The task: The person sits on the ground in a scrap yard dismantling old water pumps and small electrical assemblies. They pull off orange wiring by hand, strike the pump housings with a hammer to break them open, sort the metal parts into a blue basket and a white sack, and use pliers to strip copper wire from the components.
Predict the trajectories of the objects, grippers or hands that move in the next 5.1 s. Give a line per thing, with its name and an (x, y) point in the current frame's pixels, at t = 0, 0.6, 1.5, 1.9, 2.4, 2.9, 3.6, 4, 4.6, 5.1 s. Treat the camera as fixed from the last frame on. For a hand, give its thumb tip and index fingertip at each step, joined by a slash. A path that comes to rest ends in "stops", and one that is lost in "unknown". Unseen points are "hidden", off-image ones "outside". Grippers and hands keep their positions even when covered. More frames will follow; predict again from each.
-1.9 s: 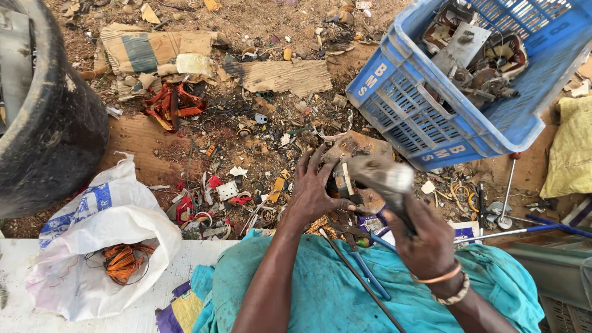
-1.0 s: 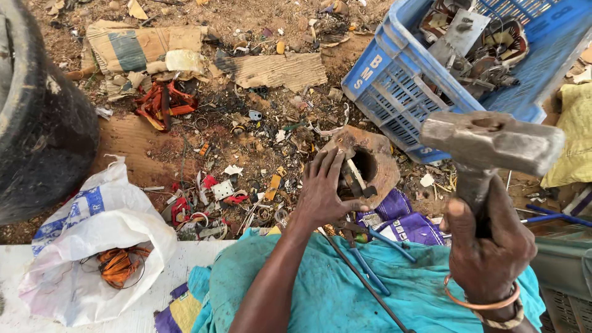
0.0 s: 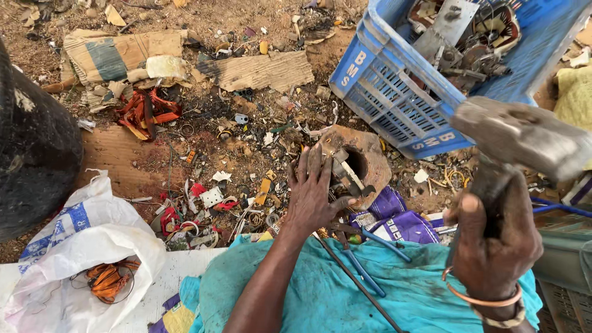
steel hammer: (500, 166) (467, 191) (456, 185) (402, 253) stops
left hand: (355, 202)/(326, 155) (355, 208)/(324, 156) (346, 206)/(328, 158) (325, 181)/(304, 151) (317, 181)/(304, 156) (311, 175)/(294, 159) (306, 211)/(290, 199) (310, 215)/(302, 204) (299, 211)/(285, 200) (303, 208)/(292, 200)
right hand: (457, 199)/(476, 175) (426, 207)/(441, 182) (441, 212)/(450, 185) (386, 249)/(383, 242) (394, 198)/(393, 193) (394, 184)/(388, 175) (392, 182)/(387, 173) (384, 169)/(384, 159) (408, 172)/(400, 158) (406, 166)/(404, 160)

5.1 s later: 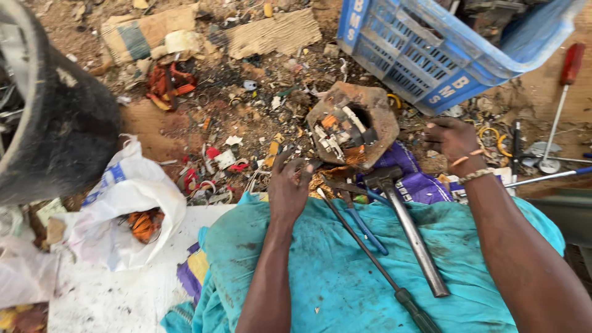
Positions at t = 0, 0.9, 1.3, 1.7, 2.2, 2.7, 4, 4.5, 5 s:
blue-handled cutting pliers: (355, 207) (355, 207) (359, 210) (360, 209) (375, 219) (266, 178) (193, 226) stops
dark curved metal core piece: hidden hidden hidden hidden hidden hidden hidden (315, 164) (316, 147)
left hand: (309, 169)/(301, 162) (350, 161)/(325, 125) (368, 233)/(373, 217) (370, 245)/(368, 224) (387, 237)/(385, 224) (278, 189)/(273, 180) (307, 174)/(303, 166) (320, 176)/(318, 162) (313, 137)/(314, 133)
right hand: (425, 124)/(425, 118) (362, 137)/(362, 129) (371, 131)/(373, 121) (396, 155)/(400, 149) (370, 182)/(373, 176) (365, 190)/(366, 183) (369, 183)/(370, 176) (330, 175)/(333, 155) (343, 169)/(344, 162)

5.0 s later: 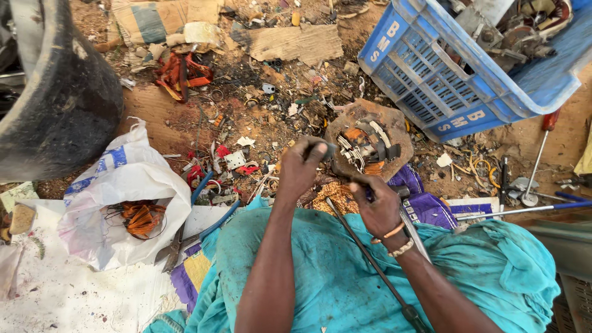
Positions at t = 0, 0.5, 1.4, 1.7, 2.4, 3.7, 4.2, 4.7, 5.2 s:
steel hammer: (409, 222) (409, 222) (409, 222) (409, 222) (409, 222) (409, 222) (408, 228) (482, 176) (435, 147)
dark curved metal core piece: (331, 159) (324, 130) hidden hidden hidden hidden hidden hidden hidden
left hand: (331, 150)/(331, 146) (305, 127)/(304, 128) (373, 179)/(355, 132) (375, 179)/(355, 127) (374, 177)/(354, 130) (364, 174)/(335, 135) (360, 182)/(343, 129) (362, 181)/(342, 128) (364, 175)/(343, 126)
right hand: (356, 184)/(355, 177) (362, 137)/(350, 116) (373, 163)/(388, 148) (384, 160)/(394, 155) (390, 151)/(397, 159) (385, 159)/(390, 154) (393, 235)/(404, 233) (456, 222)/(476, 195) (421, 185)/(440, 149)

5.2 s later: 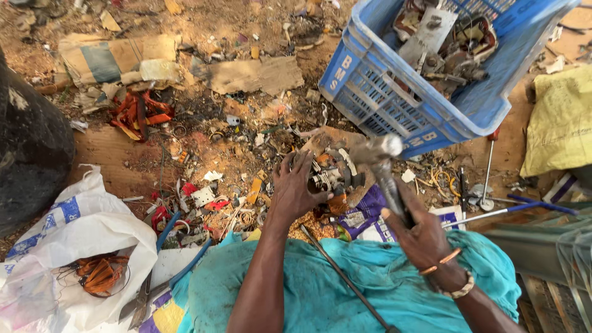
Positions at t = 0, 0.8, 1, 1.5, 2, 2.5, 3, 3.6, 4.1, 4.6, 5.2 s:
steel hammer: (388, 183) (492, 156) (382, 185) (383, 189) (398, 187) (392, 239) (380, 242) stops
motor assembly with white plastic housing: (333, 173) (337, 173) (334, 174) (331, 176) (334, 173) (335, 177) (335, 175) (340, 177) (348, 164) (347, 168) (353, 170)
grey metal core fragment: hidden hidden hidden hidden hidden (361, 185) (370, 174) (382, 161) hidden hidden hidden
left hand: (333, 199)/(309, 153) (333, 189)/(315, 153) (327, 182)/(316, 158) (323, 179)/(316, 161) (330, 181)/(314, 150) (332, 193)/(327, 162) (333, 189)/(328, 165) (321, 195)/(318, 176) (336, 193)/(327, 160) (344, 186)/(323, 156) (338, 181)/(323, 153)
right hand: (385, 208)/(399, 172) (468, 192)/(483, 165) (380, 191)/(393, 166) (389, 184)/(405, 171) (381, 194)/(388, 182) (374, 251)/(384, 229) (360, 187)/(359, 170) (415, 166)/(413, 163) (393, 196)/(389, 166) (384, 191)/(382, 183) (362, 182)/(362, 177)

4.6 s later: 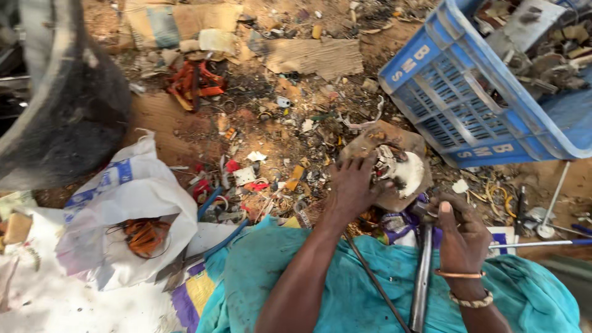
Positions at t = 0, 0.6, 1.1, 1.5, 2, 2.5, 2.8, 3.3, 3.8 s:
motor assembly with white plastic housing: (398, 170) (408, 174) (399, 191) (422, 211) (416, 219) (411, 221) (410, 219) (410, 205) (402, 205)
left hand: (391, 188)/(372, 153) (391, 184)/(378, 151) (396, 211)/(381, 160) (389, 225)/(397, 196) (382, 235)/(393, 217) (392, 228)/(387, 221) (395, 237)/(387, 225) (399, 229)/(400, 212) (406, 237)/(397, 215)
right hand: (439, 202)/(436, 193) (415, 188)/(414, 182) (407, 205)/(417, 191) (439, 218)/(452, 205) (432, 223)/(437, 207) (420, 228)/(423, 209) (419, 224)/(421, 206) (421, 205)/(427, 190) (411, 210)/(412, 192)

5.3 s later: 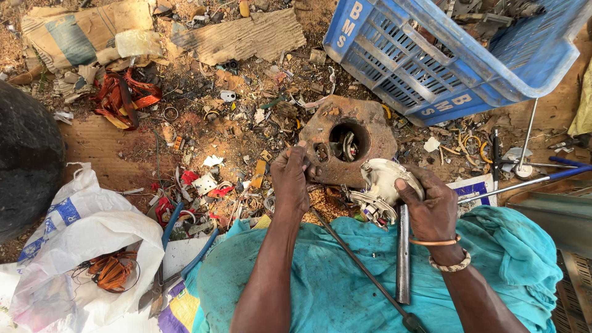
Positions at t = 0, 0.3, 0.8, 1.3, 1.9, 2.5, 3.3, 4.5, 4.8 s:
motor assembly with white plastic housing: (384, 188) (417, 177) (434, 158) (545, 120) (410, 142) (384, 150) (348, 143) stops
blue-handled cutting pliers: (168, 264) (168, 264) (168, 264) (168, 264) (168, 264) (168, 264) (168, 264) (168, 264) (189, 256)
left hand: (290, 144)/(293, 155) (290, 140)/(282, 144) (371, 176)/(365, 182) (296, 146)/(295, 155) (362, 175)/(370, 175) (351, 173)/(343, 190) (335, 165)/(323, 150) (275, 157)/(258, 145) (180, 213)/(168, 202)
right hand: (403, 182)/(410, 168) (446, 172)/(451, 156) (448, 145)/(460, 135) (587, 116)/(574, 101) (443, 133)/(442, 120) (412, 139)/(416, 128) (388, 178)/(397, 160) (376, 259)/(372, 246) (381, 274)/(377, 262)

